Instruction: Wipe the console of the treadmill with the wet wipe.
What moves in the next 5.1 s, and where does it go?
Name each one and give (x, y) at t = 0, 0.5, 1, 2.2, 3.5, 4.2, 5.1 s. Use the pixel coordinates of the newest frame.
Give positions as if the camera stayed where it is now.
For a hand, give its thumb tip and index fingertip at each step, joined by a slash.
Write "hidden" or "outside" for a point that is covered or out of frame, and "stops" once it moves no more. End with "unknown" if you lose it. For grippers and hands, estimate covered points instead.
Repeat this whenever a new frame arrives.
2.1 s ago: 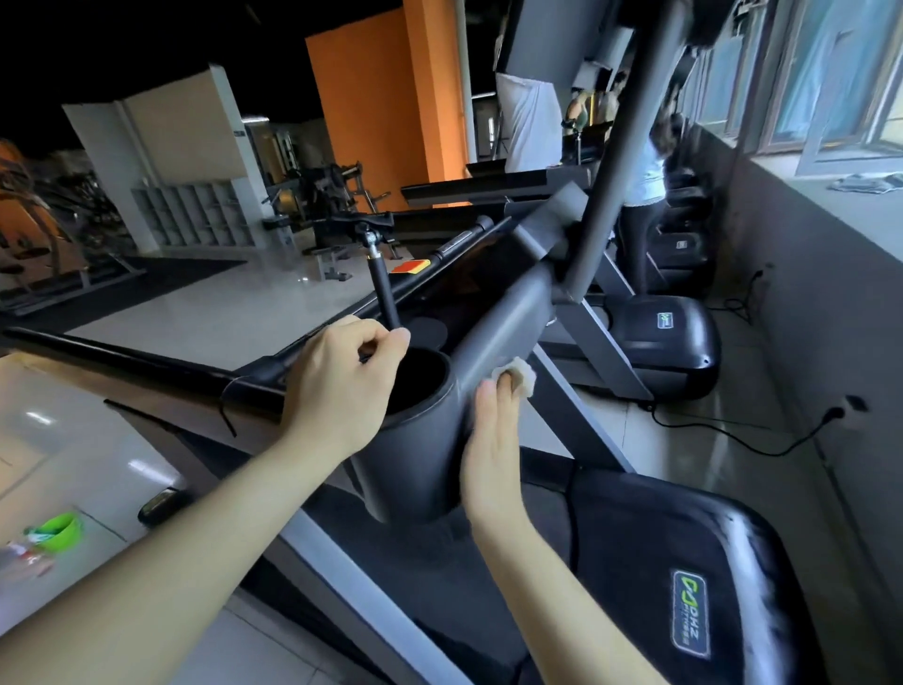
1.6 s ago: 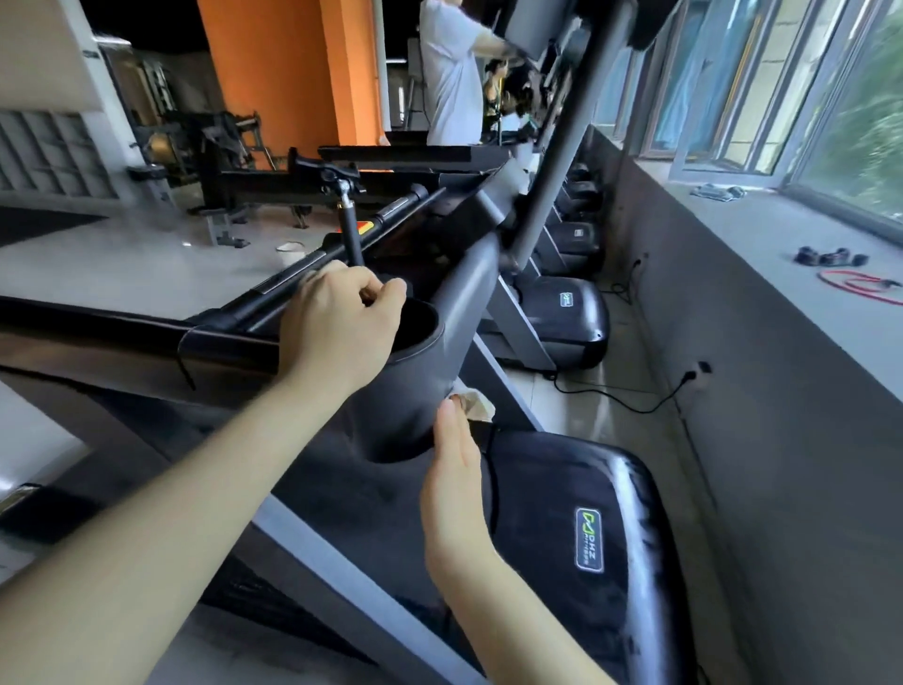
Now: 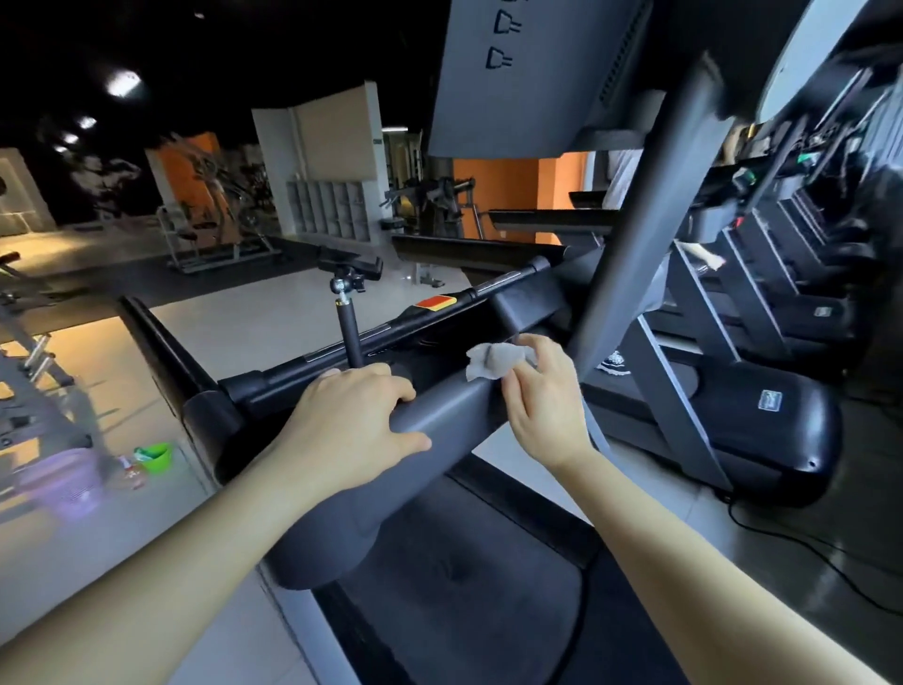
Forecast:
white wet wipe: (497, 360) (527, 342) (516, 350) (528, 390) (486, 326) (537, 300) (606, 260)
left hand: (439, 431)/(422, 389) (437, 425)/(418, 393) (439, 426)/(423, 388) (442, 424)/(423, 387) (462, 356)/(452, 334) (462, 379)/(441, 386) (531, 321)/(508, 283)
right hand: (519, 368)/(510, 372) (530, 349)/(529, 359) (537, 338)/(537, 365) (537, 387)/(540, 398) (506, 326)/(507, 316) (545, 328)/(540, 305) (632, 269)/(620, 273)

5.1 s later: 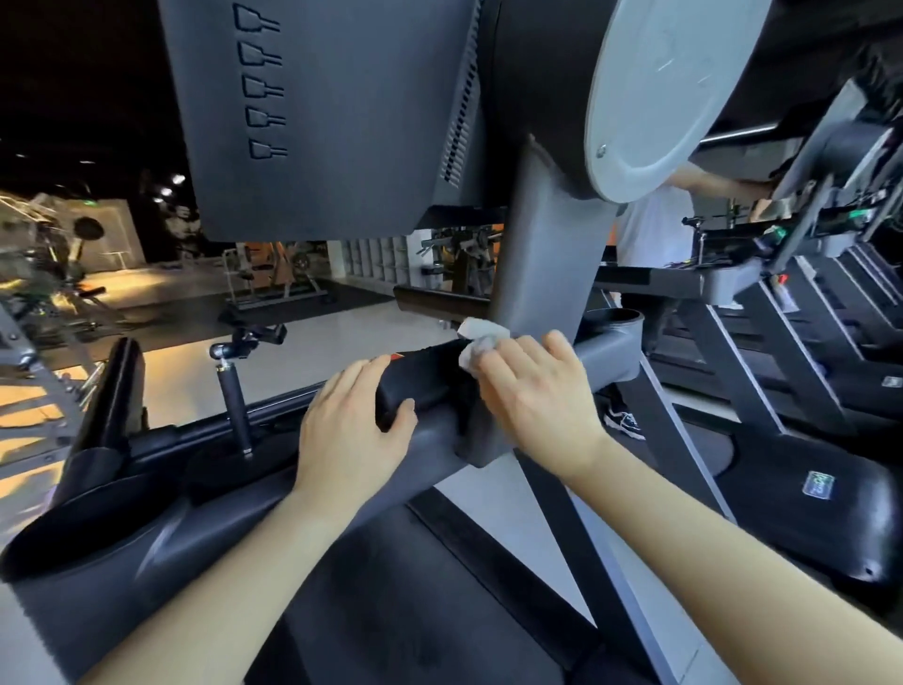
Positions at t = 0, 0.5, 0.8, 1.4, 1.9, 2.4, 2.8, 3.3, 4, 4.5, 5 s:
white wet wipe: (481, 343) (467, 347) (524, 230) (591, 235) (553, 271) (553, 282) (596, 235) (559, 244) (590, 243) (558, 353) (467, 453)
left hand: (405, 402)/(388, 360) (405, 406)/(384, 359) (409, 396)/(392, 351) (496, 344)/(471, 299) (512, 304)/(512, 312) (504, 310)/(511, 310) (502, 309)/(503, 320) (504, 309)/(513, 315) (508, 337)/(506, 314) (507, 331)/(498, 311) (406, 455)/(397, 440)
right hand: (509, 355)/(498, 358) (496, 349)/(492, 357) (535, 261)/(523, 246) (603, 226)/(605, 237) (552, 279)/(556, 287) (557, 279)/(555, 285) (616, 212)/(614, 231) (577, 234)/(580, 246) (600, 236)/(602, 249) (567, 343)/(570, 351) (483, 445)/(482, 462)

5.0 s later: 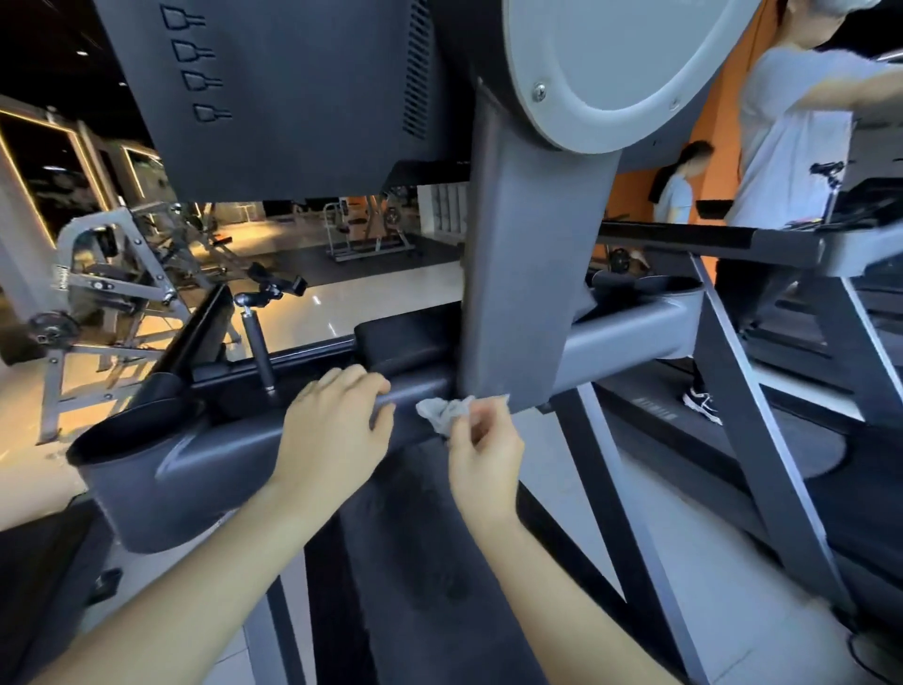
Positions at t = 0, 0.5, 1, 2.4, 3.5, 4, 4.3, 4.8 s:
white wet wipe: (446, 412) (443, 425) (515, 418) (613, 162) (549, 363) (536, 332) (561, 341) (601, 325)
left hand: (385, 407)/(380, 392) (341, 441)/(350, 404) (332, 434)/(347, 402) (495, 360)/(469, 368) (510, 312)/(478, 289) (509, 341)/(461, 317) (551, 380)/(548, 371) (583, 370)/(578, 367)
right hand: (464, 407)/(460, 423) (451, 433)/(452, 430) (509, 427)/(514, 423) (634, 133)/(617, 123) (557, 390)/(555, 396) (546, 367)/(538, 359) (578, 355)/(572, 348) (616, 338)/(611, 327)

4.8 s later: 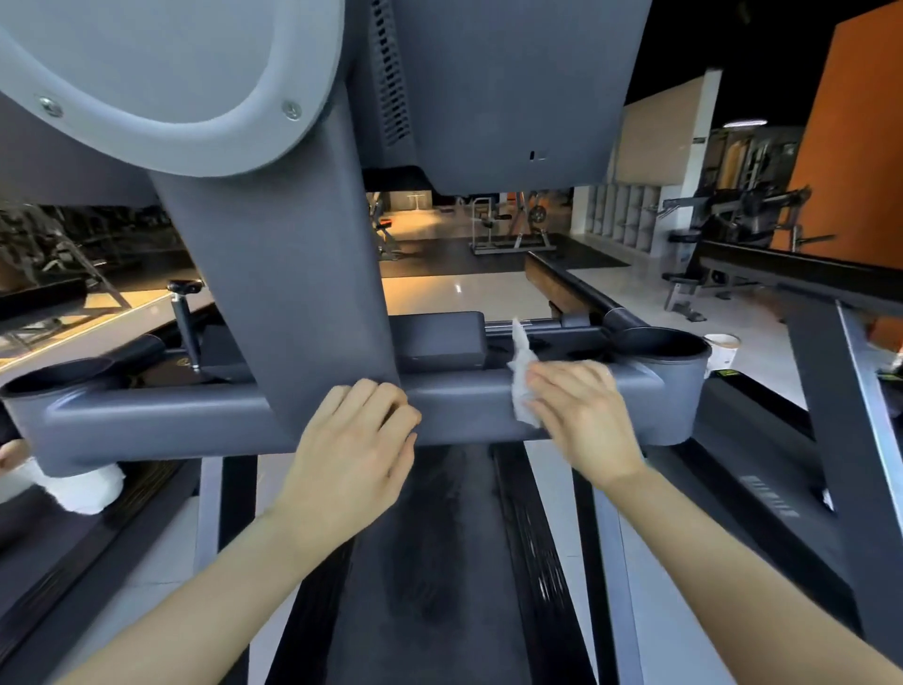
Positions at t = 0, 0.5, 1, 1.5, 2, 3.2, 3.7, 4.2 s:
white wet wipe: (523, 377) (456, 403) (629, 388) (587, 413) (619, 343) (703, 380) (705, 381) (709, 361)
left hand: (403, 428)/(404, 423) (386, 426)/(396, 388) (387, 426)/(392, 400) (462, 453)/(477, 392) (516, 444)/(522, 370) stops
right hand: (540, 398)/(535, 383) (454, 433)/(448, 432) (628, 409)/(631, 400) (610, 440)/(602, 429) (635, 372)/(629, 369) (667, 389)/(694, 372) (704, 378)/(679, 401) (712, 369)/(699, 368)

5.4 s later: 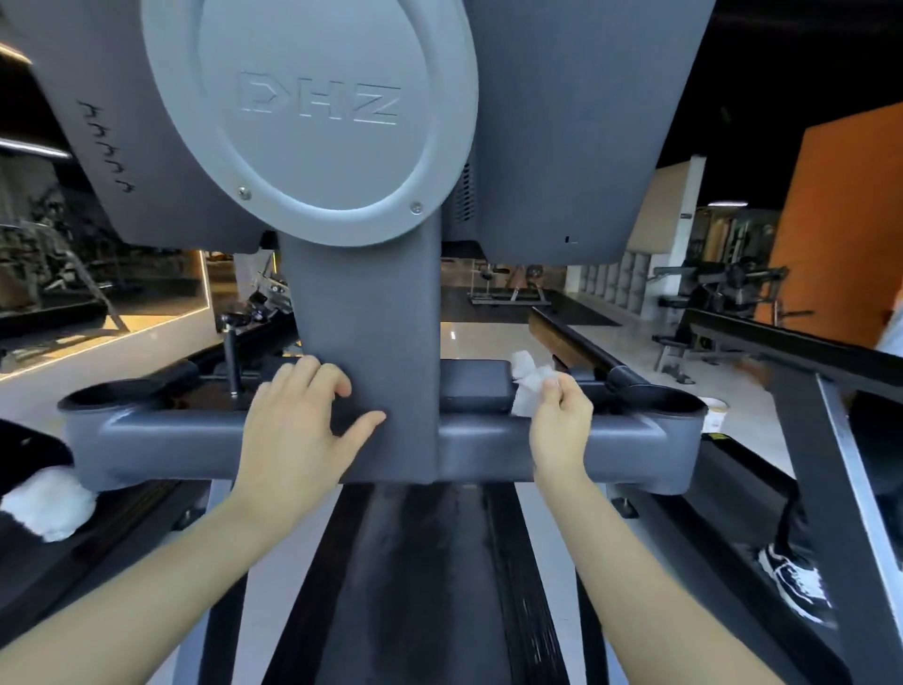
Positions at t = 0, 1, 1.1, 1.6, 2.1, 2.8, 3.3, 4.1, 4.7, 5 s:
white wet wipe: (529, 381) (446, 388) (461, 306) (421, 351) (396, 260) (382, 273) (352, 413) (354, 447) (338, 421) (304, 268)
left hand: (372, 409)/(338, 402) (359, 395)/(340, 402) (358, 394)/(341, 402) (352, 386)/(341, 401) (346, 373)/(339, 384) (316, 377)/(316, 379) (306, 424)/(307, 417) (363, 467)/(354, 472) (317, 415)/(303, 425) (278, 275)/(279, 267)
right hand: (555, 381)/(538, 399) (455, 389)/(447, 349) (466, 294)/(479, 289) (430, 374)/(411, 350) (416, 269)/(417, 286) (389, 263)/(391, 257) (390, 427)/(375, 424) (387, 451)/(349, 449) (435, 395)/(423, 416) (435, 399)/(431, 421)

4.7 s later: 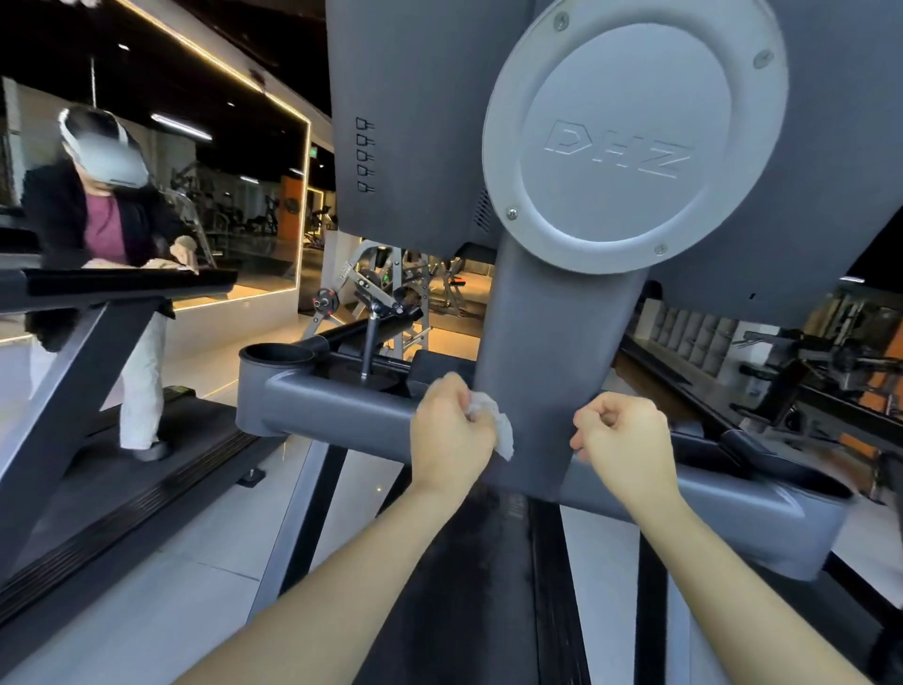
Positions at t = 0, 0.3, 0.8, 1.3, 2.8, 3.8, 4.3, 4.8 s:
white wet wipe: (491, 422) (514, 281) (519, 268) (485, 180) outside outside (706, 2) outside
left hand: (470, 413)/(462, 418) (488, 283)/(495, 277) (496, 239)/(503, 230) (497, 200)/(518, 196) (555, 9)/outside outside outside outside/(597, 30)
right hand: (589, 419)/(578, 436) (587, 422)/(581, 443) (628, 275)/(637, 256) (724, 225)/(723, 186) outside (754, 6)/outside outside (779, 5)/outside

